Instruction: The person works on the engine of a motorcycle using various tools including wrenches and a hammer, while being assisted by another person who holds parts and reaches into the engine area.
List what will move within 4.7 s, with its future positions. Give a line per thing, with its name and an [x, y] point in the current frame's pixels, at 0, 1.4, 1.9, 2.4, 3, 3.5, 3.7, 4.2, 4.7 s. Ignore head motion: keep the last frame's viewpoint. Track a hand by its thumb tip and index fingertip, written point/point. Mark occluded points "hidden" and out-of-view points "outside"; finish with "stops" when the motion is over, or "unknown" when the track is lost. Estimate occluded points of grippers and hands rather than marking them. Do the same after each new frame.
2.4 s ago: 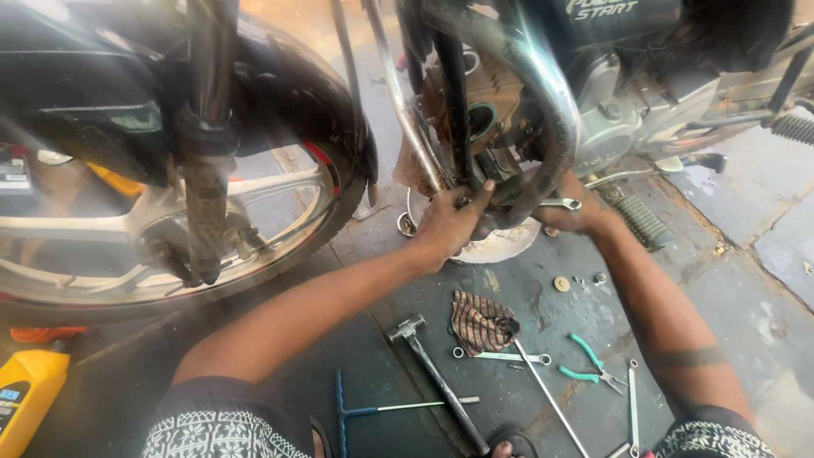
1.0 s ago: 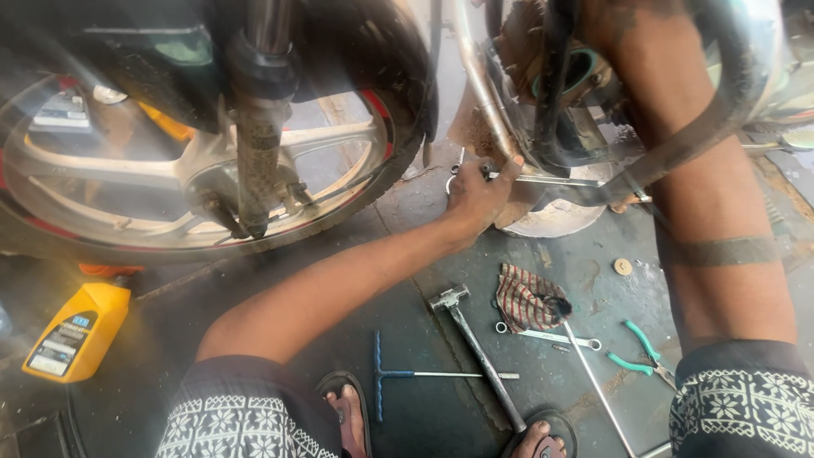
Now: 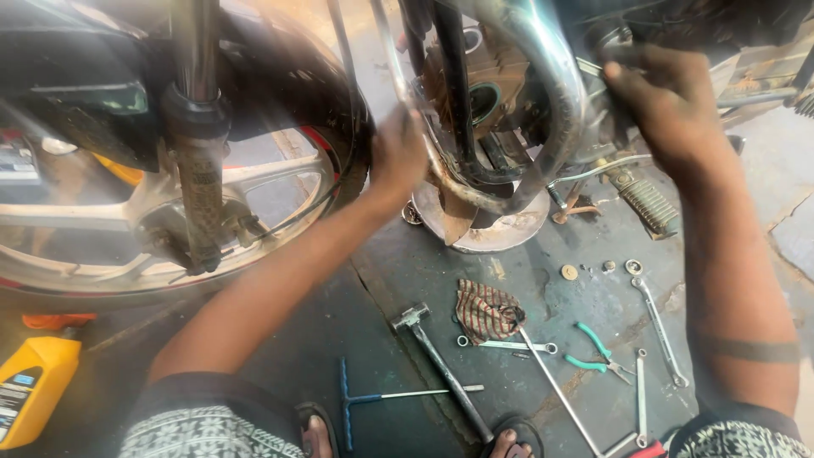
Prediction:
slim silver ring spanner: [594, 71] hidden [501, 90] [488, 98] [533, 72] [570, 50] stops
left hand: [413, 112]/[421, 112] [418, 64]/[424, 40] [419, 75]/[425, 33] [423, 80]/[435, 53] [421, 70]/[430, 45] [411, 91]/[409, 90] [416, 94]/[411, 73] [397, 66]/[430, 74] [401, 68]/[414, 70]
right hand: [610, 74]/[598, 65] [534, 79]/[540, 72] [495, 112]/[503, 100] [484, 126]/[494, 116] [534, 80]/[539, 53] [555, 37]/[557, 36] [567, 37]/[562, 37] [574, 37]/[566, 29] [576, 36]/[563, 26]

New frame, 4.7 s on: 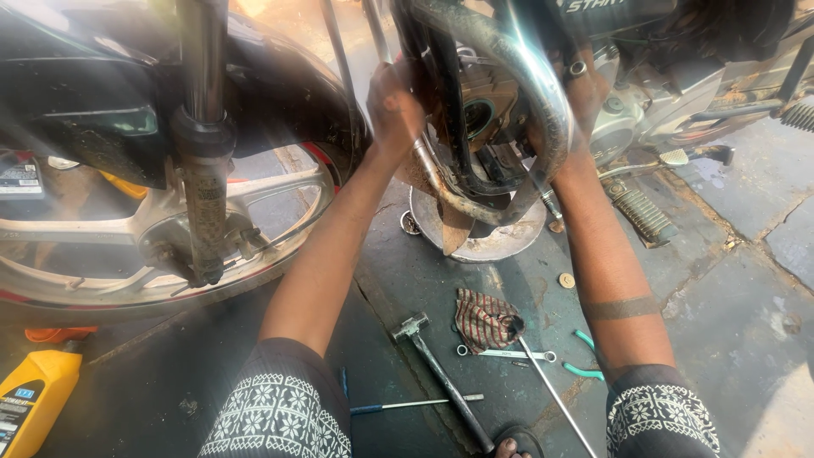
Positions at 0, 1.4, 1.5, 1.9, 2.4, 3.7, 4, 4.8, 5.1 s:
slim silver ring spanner: [562, 65] [493, 74] [494, 76] [486, 96] [479, 116] [488, 139] [485, 148] [491, 118] [525, 112]
short steel wrench: hidden hidden hidden hidden hidden [412, 130] [407, 118] [396, 91] [392, 80]
left hand: [395, 80]/[408, 81] [431, 55]/[430, 40] [428, 62]/[426, 39] [396, 97]/[401, 74] [418, 120]/[418, 117] [420, 139]/[420, 135] [421, 140]/[420, 138] [422, 122]/[421, 110] [409, 99]/[400, 84]
right hand: [565, 48]/[552, 39] [519, 78]/[518, 82] [515, 79]/[512, 82] [518, 73]/[509, 81] [509, 139]/[499, 109] [494, 65]/[502, 35] [491, 65]/[503, 33] [505, 145]/[500, 105] [549, 112]/[552, 105]

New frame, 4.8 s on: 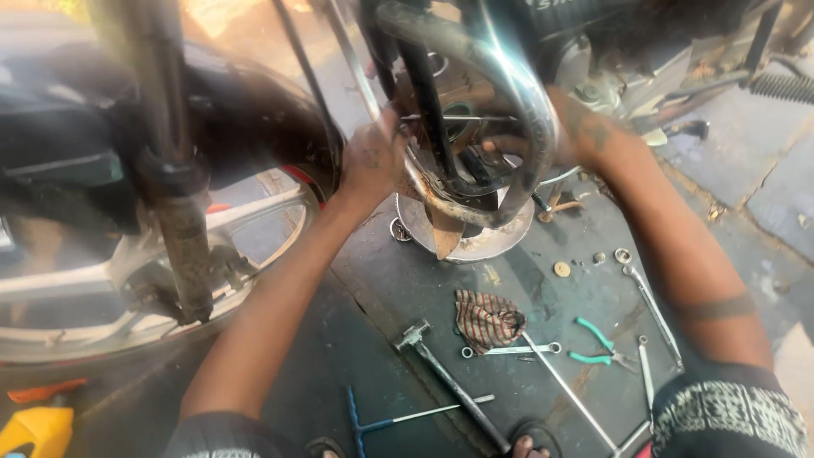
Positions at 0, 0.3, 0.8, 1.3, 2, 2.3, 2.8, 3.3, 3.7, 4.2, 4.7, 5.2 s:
slim silver ring spanner: [468, 118] [509, 112] [574, 103] [576, 103] [567, 104] [561, 107] [561, 109] [561, 110] [568, 112] [523, 295] [504, 372] [504, 372]
short steel wrench: [370, 99] [364, 88] [376, 95] [381, 70] [381, 71] [381, 68] [378, 63] [369, 52] [378, 75] [381, 78] [375, 82] hidden
left hand: [399, 129]/[396, 116] [384, 106]/[374, 91] [388, 93]/[395, 70] [378, 60]/[390, 52] [377, 62]/[392, 56] [377, 59]/[393, 54] [373, 61]/[381, 47] [383, 59]/[377, 28] [392, 72]/[376, 31] [388, 92]/[393, 61] [390, 88]/[398, 59] [402, 72]/[408, 54]
right hand: [484, 145]/[476, 105] [526, 108]/[528, 100] [574, 108]/[570, 101] [575, 111]/[573, 102] [572, 113]/[572, 103] [569, 114]/[571, 105] [571, 115]/[569, 104] [571, 116]/[569, 103] [569, 118]/[571, 110] [555, 139]/[562, 89] [518, 274]/[518, 273] [471, 74]/[468, 52]

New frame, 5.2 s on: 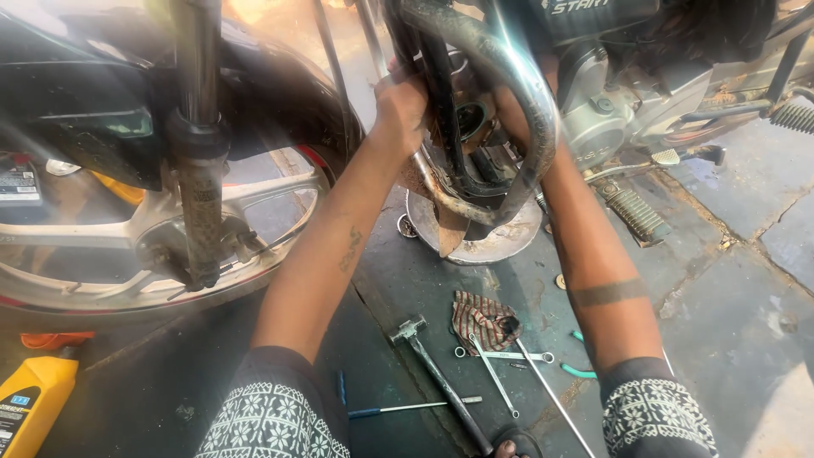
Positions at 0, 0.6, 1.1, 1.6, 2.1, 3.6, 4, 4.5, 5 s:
left hand: [423, 68]/[431, 51] [379, 71]/[400, 68] [404, 59]/[424, 53] [404, 58]/[424, 55] [426, 66]/[427, 48] [398, 61]/[423, 52] [407, 83]/[424, 71] [386, 102]/[394, 57] [389, 93]/[397, 66]
right hand: [488, 74]/[488, 53] [497, 77]/[497, 61] [488, 48]/[488, 31] [489, 42]/[490, 24] [490, 51]/[492, 33] [465, 76]/[467, 70] [475, 73]/[471, 68] [471, 62]/[471, 45] [467, 64]/[472, 46]

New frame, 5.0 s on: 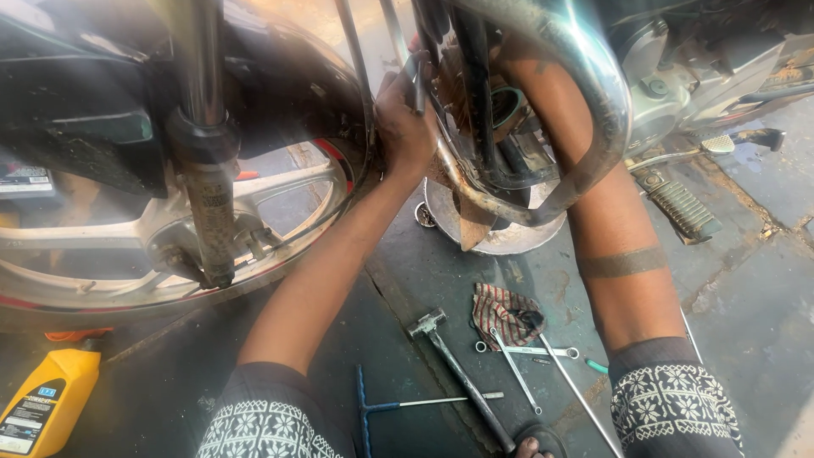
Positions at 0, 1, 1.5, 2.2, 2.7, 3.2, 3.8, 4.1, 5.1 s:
slim silver ring spanner: [515, 371] [515, 371] [515, 371] [587, 203] [601, 124] [615, 40] [568, 77] [537, 101] hidden
short steel wrench: [417, 84] [407, 103] hidden hidden hidden hidden hidden hidden hidden
left hand: [415, 90]/[424, 61] [421, 90]/[419, 93] unknown
right hand: [497, 54]/[503, 34] [537, 84]/[531, 66] [519, 361]/[529, 349] [609, 195]/[615, 186] [561, 80]/[553, 67] [550, 53]/[548, 36] [552, 72]/[564, 63] [528, 107]/[516, 108] [559, 62]/[557, 51]

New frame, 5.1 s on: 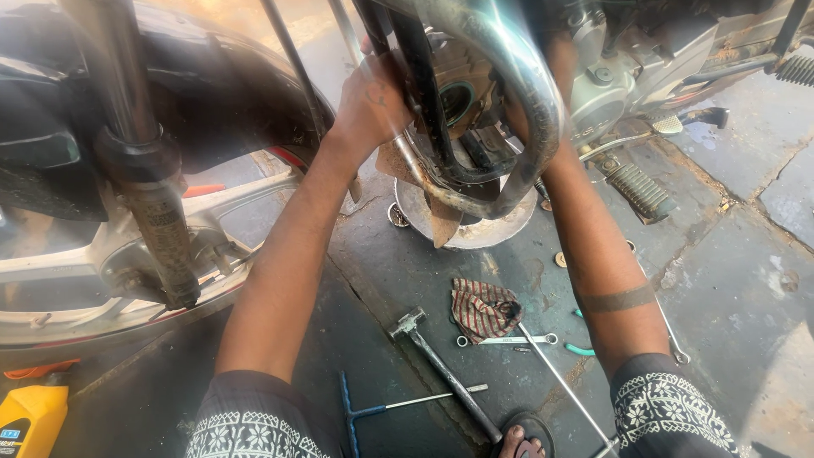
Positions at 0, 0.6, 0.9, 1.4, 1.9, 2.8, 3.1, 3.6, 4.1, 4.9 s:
slim silver ring spanner: hidden hidden hidden [554, 28] [485, 78] [552, 33] [553, 28] [550, 27] [548, 26] hidden
left hand: [414, 84]/[412, 74] [413, 79]/[424, 63] [423, 81]/[422, 69] [412, 87]/[407, 71] [408, 112]/[389, 113] [398, 106]/[388, 113] [411, 111]/[395, 109] [411, 104]/[411, 96] [409, 101]/[408, 112] [426, 92]/[437, 91]
right hand: [505, 49]/[503, 38] [500, 65]/[485, 68] [507, 55]/[505, 46] [510, 54]/[502, 54] [477, 92]/[475, 70] [514, 35]/[513, 33] [512, 38]/[518, 23] [511, 59]/[517, 45] [532, 37]/[540, 23] [474, 103]/[491, 70]

